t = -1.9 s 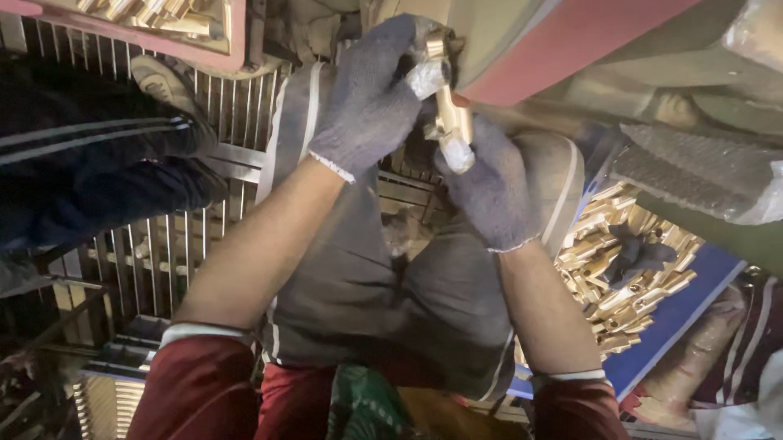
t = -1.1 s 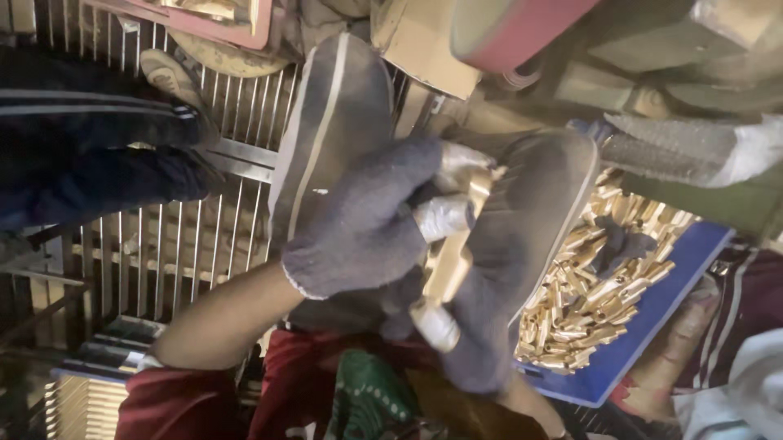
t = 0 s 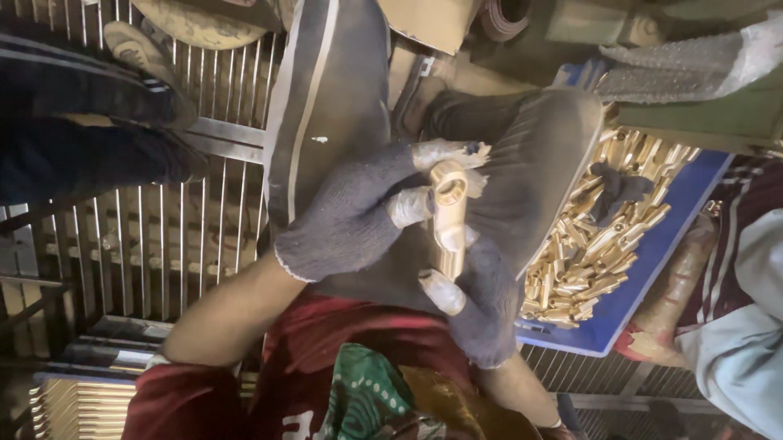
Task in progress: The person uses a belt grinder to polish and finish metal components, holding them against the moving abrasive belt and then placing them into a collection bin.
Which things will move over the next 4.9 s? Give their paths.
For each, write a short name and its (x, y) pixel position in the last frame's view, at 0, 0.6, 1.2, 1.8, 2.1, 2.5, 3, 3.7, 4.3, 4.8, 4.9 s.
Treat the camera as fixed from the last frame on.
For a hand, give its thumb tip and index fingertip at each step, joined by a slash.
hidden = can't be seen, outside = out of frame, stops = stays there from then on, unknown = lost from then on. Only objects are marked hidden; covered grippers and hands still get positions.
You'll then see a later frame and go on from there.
brass metal component: (450, 220) outside outside outside (438, 184) (463, 246) (503, 96) (450, 7) (458, 3) (455, 2) outside
left hand: (428, 205)/(462, 152) outside outside outside (441, 111)/(454, 70) (452, 214)/(491, 173) (434, 90)/(454, 58) outside outside (396, 5)/outside outside
right hand: (430, 279)/(455, 229) (434, 42)/(427, 27) (426, 9)/(410, 26) (429, 40)/(408, 53) (409, 242)/(401, 208) (425, 309)/(476, 249) (524, 112)/(543, 79) outside outside outside outside

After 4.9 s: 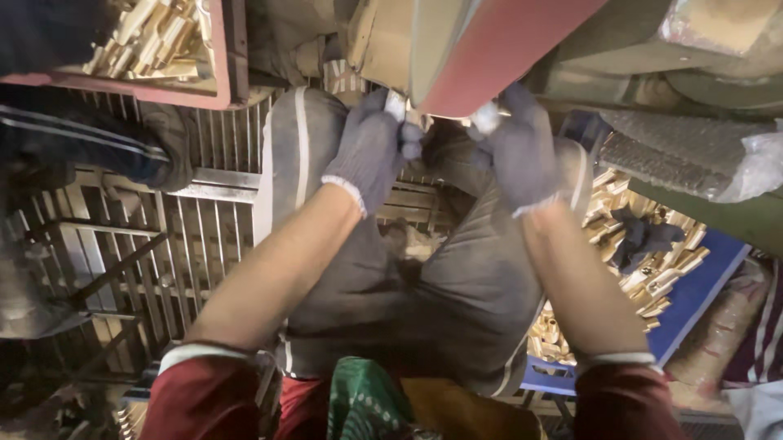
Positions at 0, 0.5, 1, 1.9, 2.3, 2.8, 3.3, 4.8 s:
brass metal component: (450, 119) (461, 120) (457, 118) (466, 124) (464, 124) (461, 125) (457, 117) (455, 243)
left hand: (399, 112)/(412, 93) (402, 137)/(414, 102) (409, 129)/(418, 93) (412, 135)/(424, 104) (404, 138)/(417, 110) (400, 121)/(407, 100) (394, 121)/(409, 90) (397, 221)/(426, 217)
right hand: (474, 100)/(472, 98) (488, 125)/(493, 113) (493, 113)/(492, 101) (502, 128)/(502, 119) (496, 124)/(498, 104) (483, 113)/(472, 89) (489, 104)/(477, 85) (514, 282)/(506, 234)

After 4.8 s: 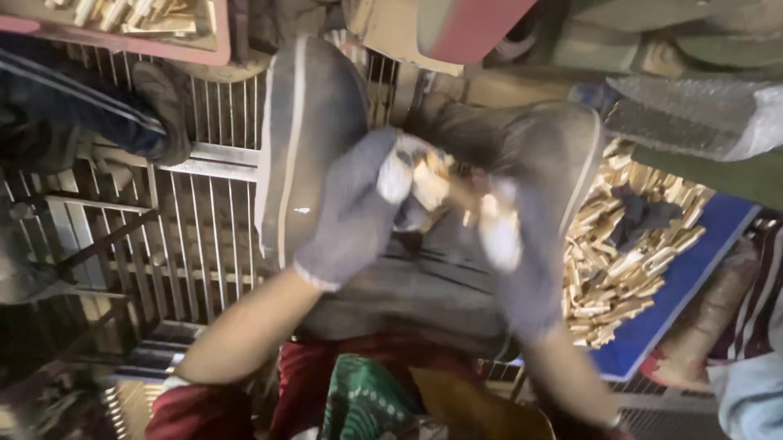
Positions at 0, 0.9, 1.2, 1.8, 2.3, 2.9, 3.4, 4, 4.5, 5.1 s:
brass metal component: (459, 193) (444, 144) (431, 105) (433, 135) (451, 189) (431, 119) (419, 117) (140, 22) hidden hidden
left hand: (405, 159)/(431, 165) (430, 148)/(462, 116) (427, 81)/(446, 83) (418, 113)/(444, 110) (427, 188)/(438, 165) (428, 94)/(441, 107) (413, 90)/(428, 98) (172, 30)/outside (162, 20)/outside (313, 154)/(312, 137)
right hand: (517, 233)/(508, 191) (425, 175)/(421, 140) (410, 137)/(403, 110) (418, 151)/(411, 141) (431, 209)/(429, 174) (410, 145)/(400, 136) (403, 110)/(395, 116) (360, 196)/(376, 173) (357, 168)/(369, 175) (579, 233)/(580, 225)

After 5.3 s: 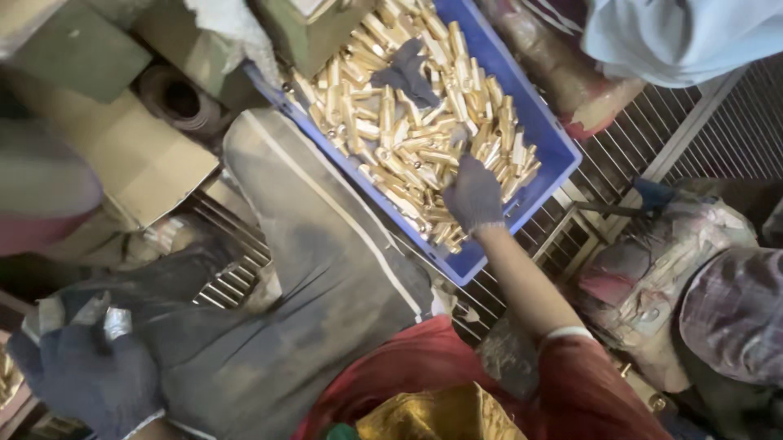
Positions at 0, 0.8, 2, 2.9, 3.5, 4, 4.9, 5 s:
brass metal component: hidden hidden (218, 290) (128, 211) (109, 211) (192, 328) (244, 304) (236, 280)
left hand: (120, 328)/(106, 323) (119, 321)/(109, 305) (185, 304)/(168, 274) (84, 203)/(91, 201) (75, 202)/(78, 214) (119, 333)/(119, 289) (192, 357)/(178, 308) (207, 313)/(179, 289)
right hand: (452, 179)/(458, 168) (432, 183)/(440, 172) (248, 302)/(225, 262) (140, 228)/(145, 235) (117, 231)/(139, 237) (242, 369)/(228, 334) (294, 309)/(296, 254) (267, 280)/(269, 230)

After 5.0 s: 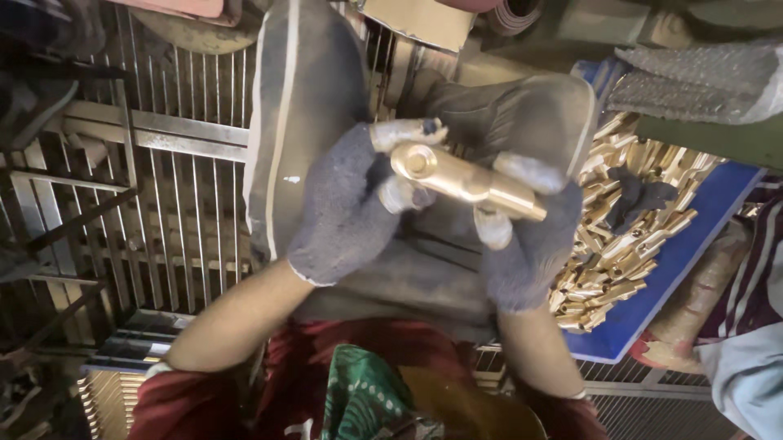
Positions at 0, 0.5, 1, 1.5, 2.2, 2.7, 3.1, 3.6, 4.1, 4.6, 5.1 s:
brass metal component: (465, 181) outside (454, 1) (444, 12) (454, 12) (455, 26) outside (474, 9) (462, 12) (465, 4) (459, 15)
left hand: (433, 184)/(427, 134) outside outside (382, 12)/outside outside/(403, 8) (397, 7)/(409, 1) (411, 10)/outside (413, 8)/outside (406, 12)/outside outside outside
right hand: (480, 208)/(513, 170) outside outside outside outside (477, 0)/(479, 6) (498, 16)/outside (510, 12)/(511, 0) outside/(484, 1) (501, 2)/outside outside

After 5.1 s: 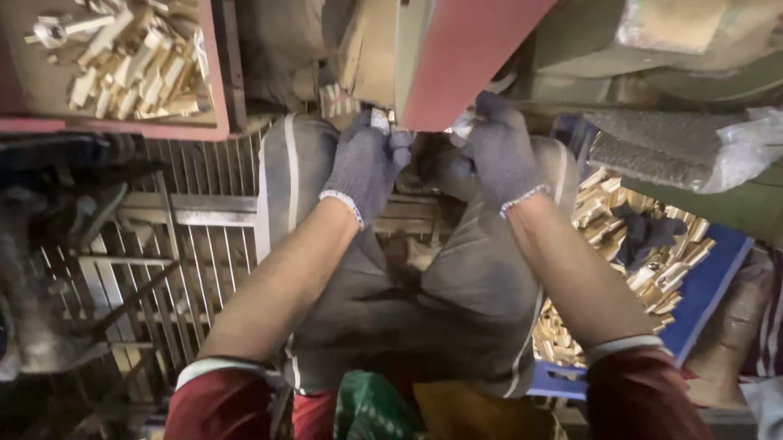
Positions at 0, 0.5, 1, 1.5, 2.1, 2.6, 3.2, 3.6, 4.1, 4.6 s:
brass metal component: (443, 130) (434, 128) (427, 136) (466, 241) (451, 132) (440, 315) (426, 162) (411, 159) (384, 193) (392, 210)
left hand: (387, 121)/(395, 107) (382, 138)/(389, 115) (378, 141)/(382, 127) (396, 225)/(420, 210) (393, 135)/(407, 115) (394, 283)/(440, 260) (407, 166)/(435, 143) (402, 125)/(421, 139) (367, 167)/(393, 163) (386, 210)/(402, 188)
right hand: (446, 113)/(446, 100) (464, 121)/(463, 97) (449, 129)/(458, 118) (479, 252)/(495, 209) (464, 112)/(458, 96) (428, 354)/(466, 303) (415, 174)/(398, 155) (395, 166)/(386, 165) (366, 220)/(363, 214) (406, 205)/(380, 206)

